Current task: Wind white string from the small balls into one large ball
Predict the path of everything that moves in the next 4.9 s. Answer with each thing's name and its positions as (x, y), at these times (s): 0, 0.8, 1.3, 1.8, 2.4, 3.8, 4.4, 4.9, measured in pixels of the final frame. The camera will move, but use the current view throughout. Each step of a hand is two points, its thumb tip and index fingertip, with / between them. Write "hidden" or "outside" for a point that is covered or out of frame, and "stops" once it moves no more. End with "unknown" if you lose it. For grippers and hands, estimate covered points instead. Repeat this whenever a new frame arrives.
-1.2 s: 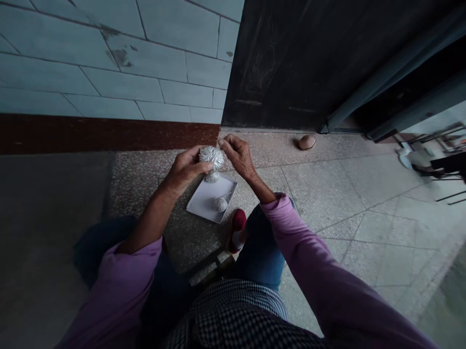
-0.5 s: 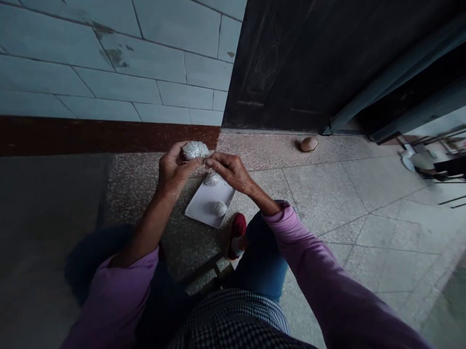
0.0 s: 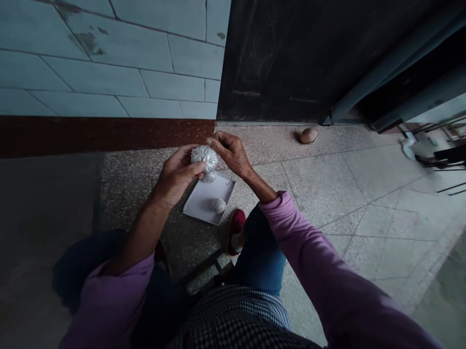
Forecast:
large white string ball: (205, 158) (186, 149) (202, 170) (205, 167) (185, 152) (194, 154) (183, 145) (199, 162)
left hand: (209, 165)/(204, 153) (195, 152)/(176, 144) (205, 176)/(195, 173) (211, 175)/(205, 161) (196, 158)/(179, 146) (200, 161)/(187, 145) (195, 151)/(182, 138) (206, 168)/(202, 157)
right hand: (193, 138)/(218, 152) (176, 168)/(197, 177) (190, 142)/(213, 162) (193, 140)/(218, 159) (181, 173)/(199, 181) (190, 145)/(205, 159) (177, 170)/(196, 180) (187, 137)/(217, 153)

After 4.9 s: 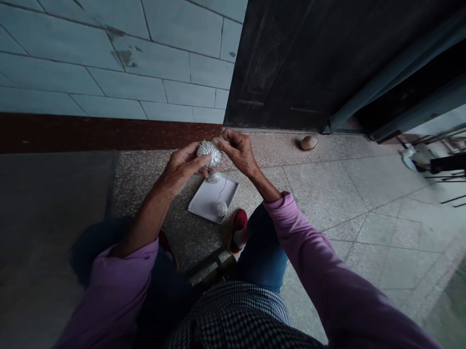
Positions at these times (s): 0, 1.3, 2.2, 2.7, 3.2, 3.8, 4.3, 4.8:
large white string ball: (209, 154) (204, 148) (205, 154) (199, 154) (205, 148) (203, 153) (197, 146) (197, 152)
left hand: (215, 158)/(212, 151) (212, 154)/(197, 143) (210, 157)/(203, 148) (209, 157)/(200, 151) (210, 153)/(200, 141) (210, 156)/(204, 154) (202, 150)/(193, 144) (201, 154)/(197, 149)
right hand: (200, 132)/(225, 148) (198, 149)/(214, 163) (200, 144)/(216, 161) (198, 143)/(213, 156) (198, 137)/(214, 155) (201, 146)/(219, 156) (191, 142)/(207, 160) (200, 152)/(214, 164)

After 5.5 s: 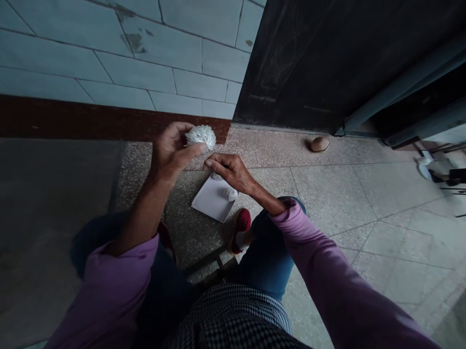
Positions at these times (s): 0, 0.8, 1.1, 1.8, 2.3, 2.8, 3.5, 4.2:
large white string ball: (201, 139) (211, 151) (196, 140) (206, 145) (216, 155) (211, 145) (214, 156) (212, 147)
left hand: (205, 146)/(192, 133) (214, 153)/(209, 144) (206, 147)/(190, 135) (208, 152)/(200, 139) (217, 155)/(212, 155) (210, 148)/(204, 134) (213, 149)/(215, 152) (209, 141)/(210, 140)
right hand: (192, 159)/(205, 174) (209, 135)/(223, 155) (190, 165)/(204, 176) (200, 150)/(214, 163) (209, 130)/(231, 150) (201, 140)/(217, 158) (209, 128)/(228, 150) (213, 129)/(227, 148)

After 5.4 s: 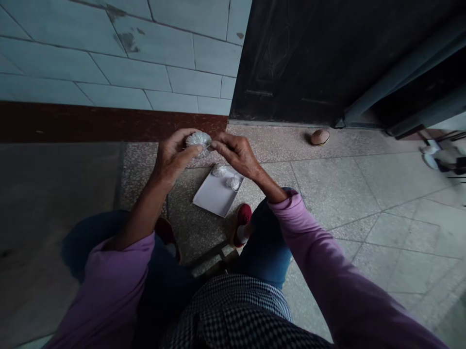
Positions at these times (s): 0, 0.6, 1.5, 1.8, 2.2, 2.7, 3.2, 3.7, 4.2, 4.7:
large white string ball: (199, 143) (197, 138) (206, 147) (192, 139) (206, 153) (191, 133) (203, 155) (198, 144) (199, 138) (197, 146)
left hand: (203, 147)/(198, 136) (201, 140)/(192, 133) (206, 148)/(202, 145) (197, 140)/(186, 132) (209, 156)/(207, 143) (193, 132)/(188, 130) (208, 153)/(206, 150) (190, 127)/(203, 134) (208, 147)/(198, 133) (208, 151)/(195, 141)
right hand: (198, 140)/(213, 154) (189, 142)/(208, 157) (195, 130)/(216, 149) (184, 161)/(203, 170) (205, 126)/(220, 146) (190, 148)/(202, 159) (199, 134)/(206, 147) (199, 159)/(196, 143) (193, 132)/(207, 153) (197, 144)/(209, 156)

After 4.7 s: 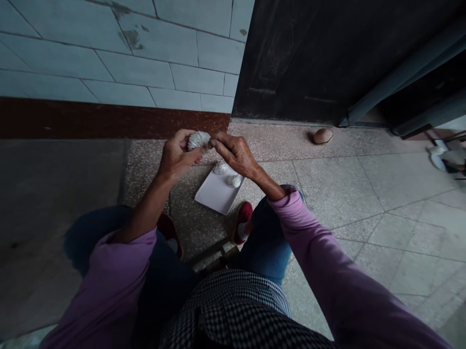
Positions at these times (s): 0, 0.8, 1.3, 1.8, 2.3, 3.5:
large white string ball: (199, 142) (192, 139) (212, 152) (206, 145) (204, 149) (196, 144)
left hand: (209, 147)/(197, 138) (201, 143)/(183, 136) (214, 161)/(209, 142) (212, 144)/(200, 138) (211, 152)/(203, 144) (200, 145)/(185, 139)
right hand: (198, 140)/(211, 153) (193, 161)/(208, 166) (200, 125)/(217, 141) (201, 130)/(214, 144) (198, 141)/(212, 156) (201, 160)/(204, 169)

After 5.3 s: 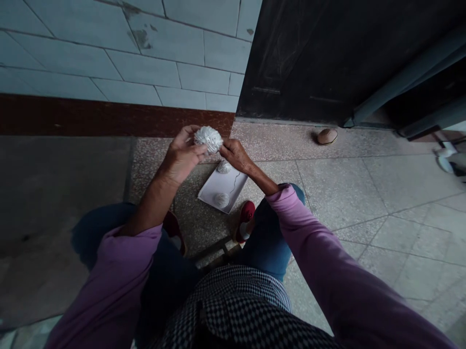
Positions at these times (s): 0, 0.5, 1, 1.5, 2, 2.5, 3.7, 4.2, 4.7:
large white string ball: (208, 140) (205, 147) (213, 159) (202, 140) (199, 142) (210, 145) (217, 158) (202, 140) (209, 150)
left hand: (210, 146)/(198, 135) (212, 153)/(198, 140) (222, 163)/(212, 152) (206, 141)/(199, 133) (207, 146)/(201, 135) (212, 145)/(204, 138) (220, 151)/(212, 152) (207, 137)/(191, 134) (216, 146)/(208, 144)

